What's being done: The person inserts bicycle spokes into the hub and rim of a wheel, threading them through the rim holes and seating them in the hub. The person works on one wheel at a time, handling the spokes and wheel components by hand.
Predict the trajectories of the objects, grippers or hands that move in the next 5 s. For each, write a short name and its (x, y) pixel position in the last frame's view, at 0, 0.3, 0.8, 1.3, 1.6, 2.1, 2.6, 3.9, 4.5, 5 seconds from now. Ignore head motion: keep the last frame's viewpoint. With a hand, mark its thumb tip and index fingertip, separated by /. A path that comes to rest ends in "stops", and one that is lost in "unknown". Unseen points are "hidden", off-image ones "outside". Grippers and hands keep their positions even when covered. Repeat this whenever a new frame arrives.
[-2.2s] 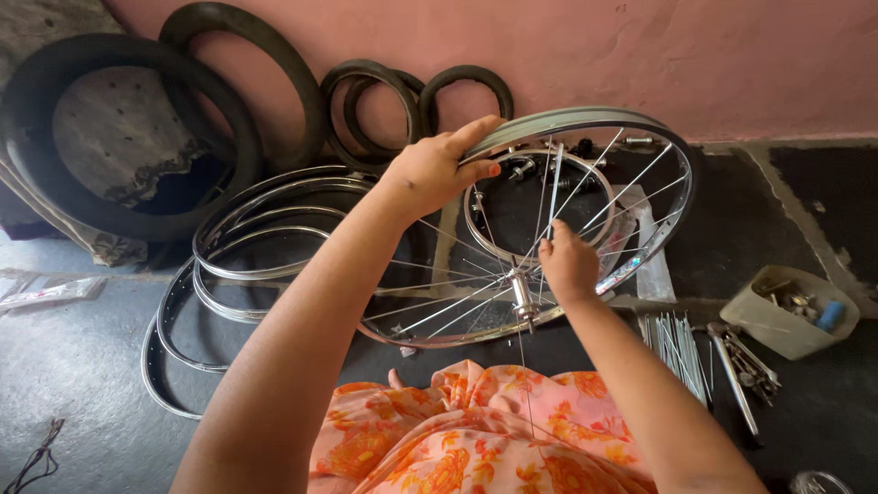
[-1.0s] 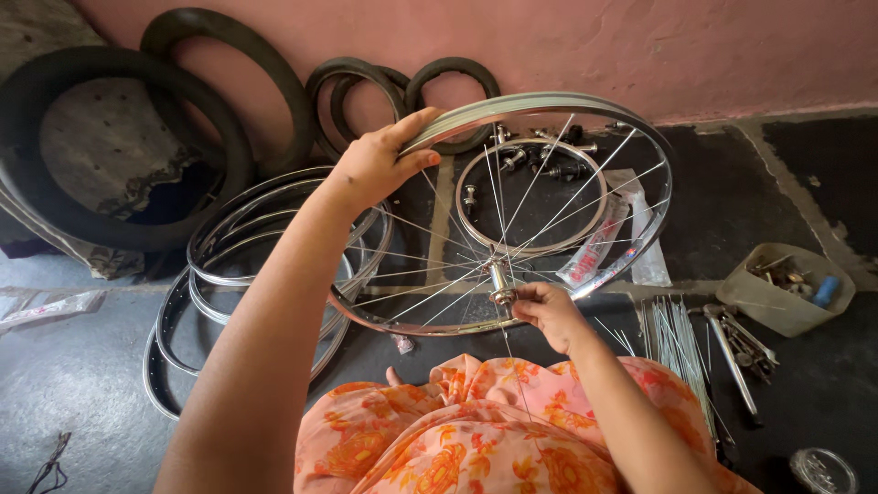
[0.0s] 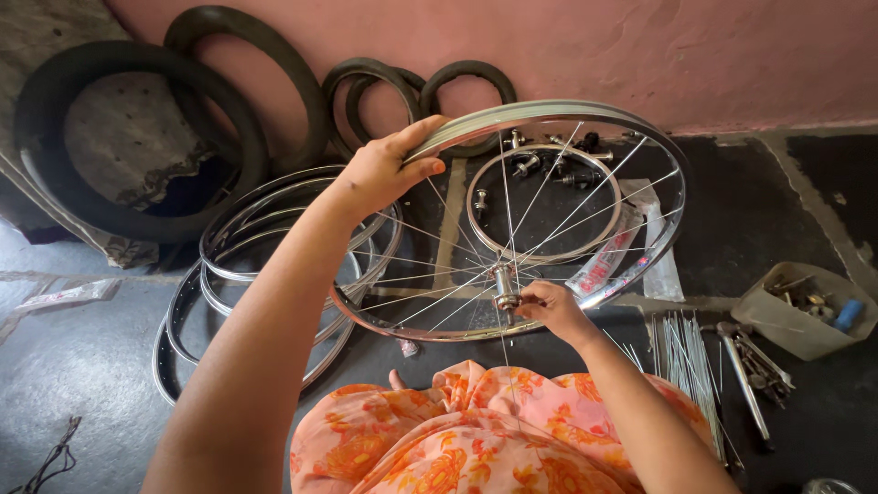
thin steel spoke: (508, 213) (509, 214) (516, 220) (524, 210) (521, 206) (524, 203) (530, 195) (520, 196) (581, 183) (637, 236)
thin steel spoke: (508, 370) (517, 372) (525, 397) (527, 383) (512, 370) (520, 361) (524, 353) (510, 323) (510, 330) (525, 347)
left hand: (445, 168)/(442, 114) (457, 165)/(453, 111) (454, 166)/(447, 108) (461, 163)/(453, 105) (460, 161)/(454, 106) (464, 164)/(459, 110) (474, 158)/(468, 101) (456, 177)/(466, 121) (447, 164)/(452, 111) (462, 160)/(466, 108)
right hand: (507, 309)/(508, 297) (517, 299)/(521, 275) (533, 315)/(529, 299) (544, 270)/(539, 270) (515, 267)/(513, 262) (516, 236)/(529, 232) (516, 203)/(515, 191) (489, 191)/(489, 193) (577, 183)/(583, 170) (573, 246)/(574, 241)

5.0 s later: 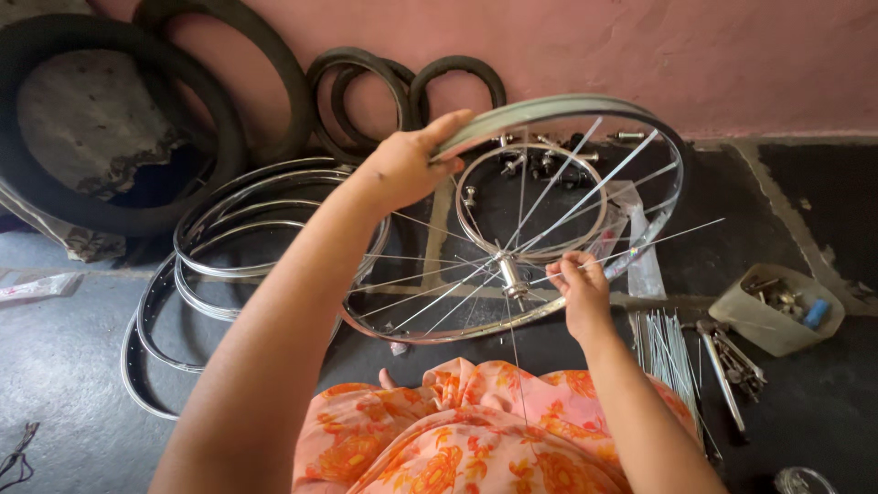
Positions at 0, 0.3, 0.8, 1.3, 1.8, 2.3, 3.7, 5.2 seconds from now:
thin steel spoke: (627, 251) (577, 303) (538, 367) (534, 329) (501, 316) (472, 298) hidden hidden
left hand: (461, 166)/(468, 112) (454, 156)/(461, 102) (444, 155)/(448, 104) (454, 133)/(460, 82) (455, 143)/(459, 94) (457, 138)/(465, 90) (456, 134)/(459, 87) (486, 184)/(477, 166)
right hand: (564, 257)/(565, 253) (549, 267)/(543, 262) (510, 318)/(505, 311) (553, 380)/(541, 369) (503, 369)/(498, 358) (449, 270)/(501, 258) (513, 297)/(577, 275) (522, 269)/(537, 236)

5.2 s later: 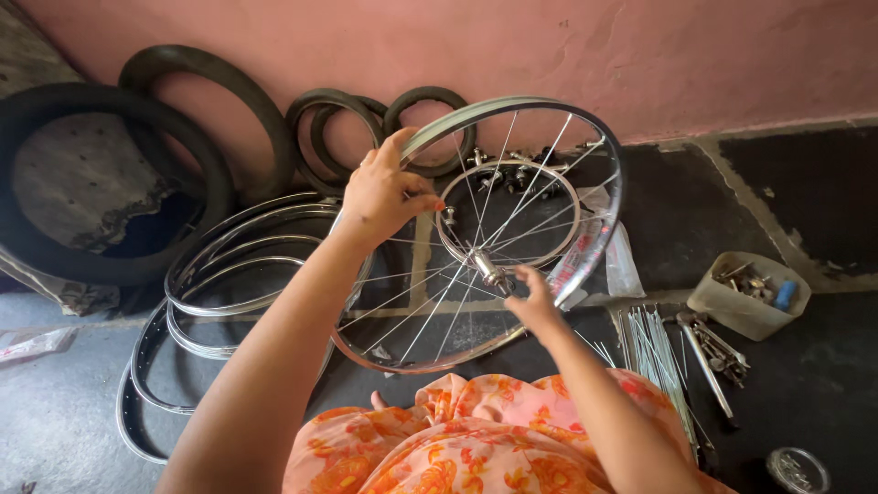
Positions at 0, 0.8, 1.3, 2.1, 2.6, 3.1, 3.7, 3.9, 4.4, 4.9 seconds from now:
partly laced bicycle wheel: (476, 240) (480, 242) (471, 241) (469, 245) (479, 248) (481, 252) (491, 248) (503, 247) (503, 249) (492, 250)
thin steel spoke: hidden (599, 241) (520, 205) (500, 225) (495, 223) (482, 230) (481, 231) (504, 225) (506, 219) (496, 223)
left hand: (442, 209)/(432, 192) (421, 220)/(414, 207) (424, 205)/(420, 194) (403, 222)/(402, 202) (461, 216)/(460, 180) (470, 198)/(463, 186) (507, 168)/(520, 140) (523, 163)/(541, 137) (494, 161)/(493, 110) (461, 184)/(475, 130)
right hand: (500, 291)/(511, 255) (584, 258)/(578, 250) (495, 236)/(503, 227) (472, 273)/(486, 271) (485, 258)/(483, 262) (491, 260)/(482, 247) (496, 255)/(491, 251) (501, 252)/(499, 251) (514, 250)/(511, 255) (505, 250)/(500, 256)

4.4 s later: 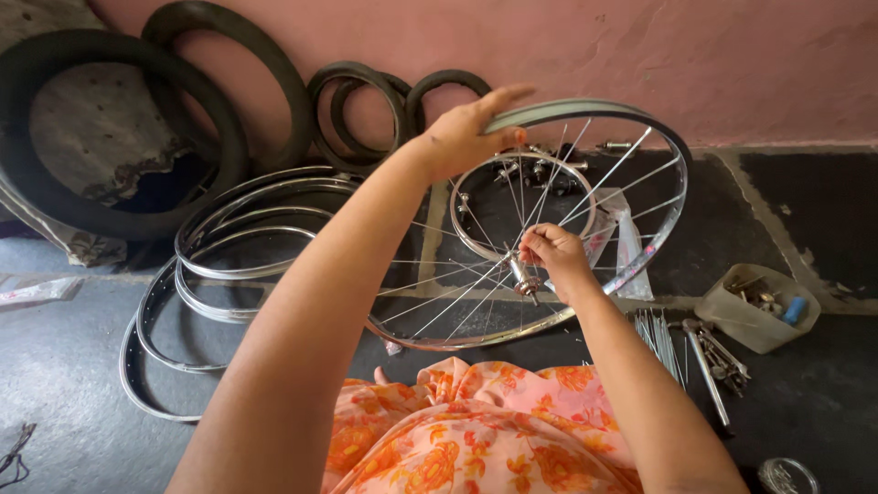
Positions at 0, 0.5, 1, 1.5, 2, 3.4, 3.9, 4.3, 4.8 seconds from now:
thin steel spoke: (523, 203) (512, 207) (512, 205) (514, 205) (515, 209) (512, 204) (504, 203) (496, 203) (493, 209)
left hand: (524, 141)/(529, 88) (487, 161)/(507, 108) (484, 170)/(505, 111) (484, 161)/(539, 71) (501, 184)/(519, 145) (482, 201)/(510, 168) (471, 194)/(517, 152) (468, 200)/(490, 172) (479, 188)/(483, 173)
right hand: (528, 235)/(524, 240) (518, 234)/(513, 239) (513, 234)/(509, 238) (511, 227)/(506, 228) (519, 228)/(518, 224) (506, 221)/(503, 221) (500, 220)/(495, 222) (497, 216)/(491, 222) (506, 221)/(501, 210)

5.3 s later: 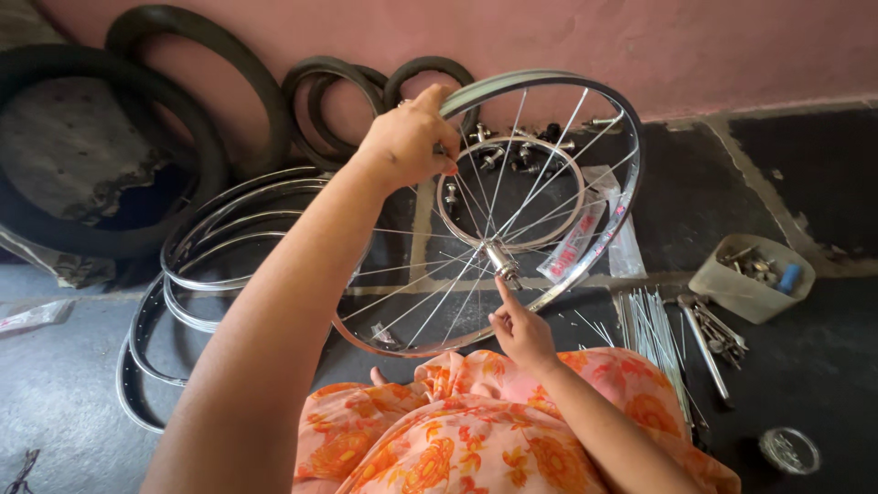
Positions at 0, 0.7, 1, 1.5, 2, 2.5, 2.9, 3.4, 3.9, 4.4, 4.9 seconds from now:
left hand: (451, 175)/(454, 161) (445, 177)/(450, 165) (445, 181)/(449, 168) (446, 181)/(449, 169) (445, 182)/(447, 171) (446, 184)/(450, 172) (442, 182)/(445, 170) (428, 180)/(431, 165) (427, 178)/(432, 164) (437, 181)/(443, 168) (449, 178)/(453, 163)
right hand: (492, 317)/(502, 276) (484, 319)/(506, 270) (480, 317)/(506, 268) (475, 317)/(507, 269) (474, 313)/(512, 267) (477, 310)/(518, 267) (472, 313)/(515, 266) (462, 311)/(506, 264) (467, 308)/(506, 263) (517, 274)/(513, 256) (516, 268)/(507, 266)

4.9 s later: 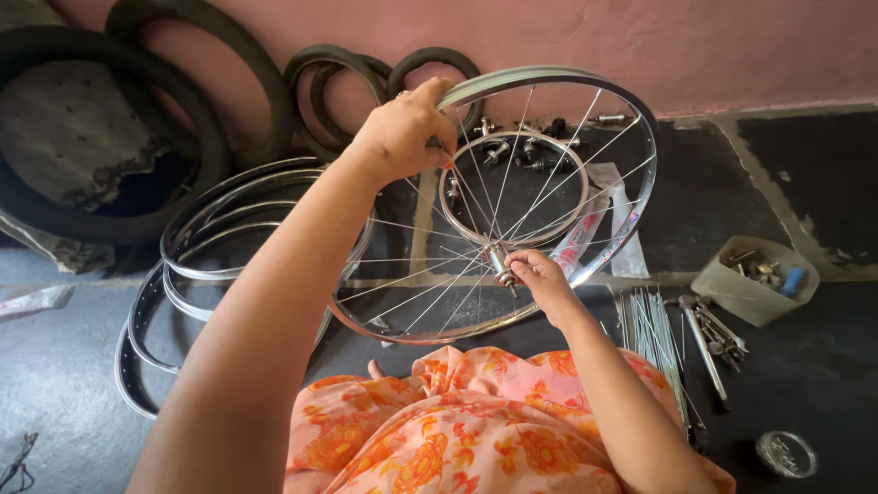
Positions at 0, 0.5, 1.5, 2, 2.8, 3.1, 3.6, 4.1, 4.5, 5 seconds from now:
partly laced bicycle wheel: (491, 213) (480, 213) (480, 211) (478, 212) (467, 212) (487, 211) (501, 204) (485, 200) (491, 198) (496, 195)
thin steel spoke: (473, 202) (462, 203) (458, 202) (459, 202) (445, 205) (462, 210) (471, 203) (456, 188) (459, 189) (464, 195)
thin steel spoke: hidden hidden hidden hidden (586, 240) (573, 251) (579, 255) (561, 242) stops
left hand: (446, 170)/(451, 155) (429, 168)/(433, 155) (421, 168)/(428, 152) (422, 168)/(429, 152) (409, 170)/(414, 153) (428, 168)/(434, 153) (450, 153)/(452, 144) (429, 138)/(433, 126) (431, 139)/(436, 127) (435, 145)/(439, 130)
right hand: (512, 263)/(503, 261) (513, 274)/(504, 263) (492, 278)/(501, 267) (504, 252)/(495, 253) (530, 251)/(528, 251) (533, 262)/(532, 261) (538, 260)/(536, 256) (517, 247)/(516, 245) (514, 249)/(513, 250) (517, 252)/(517, 255)

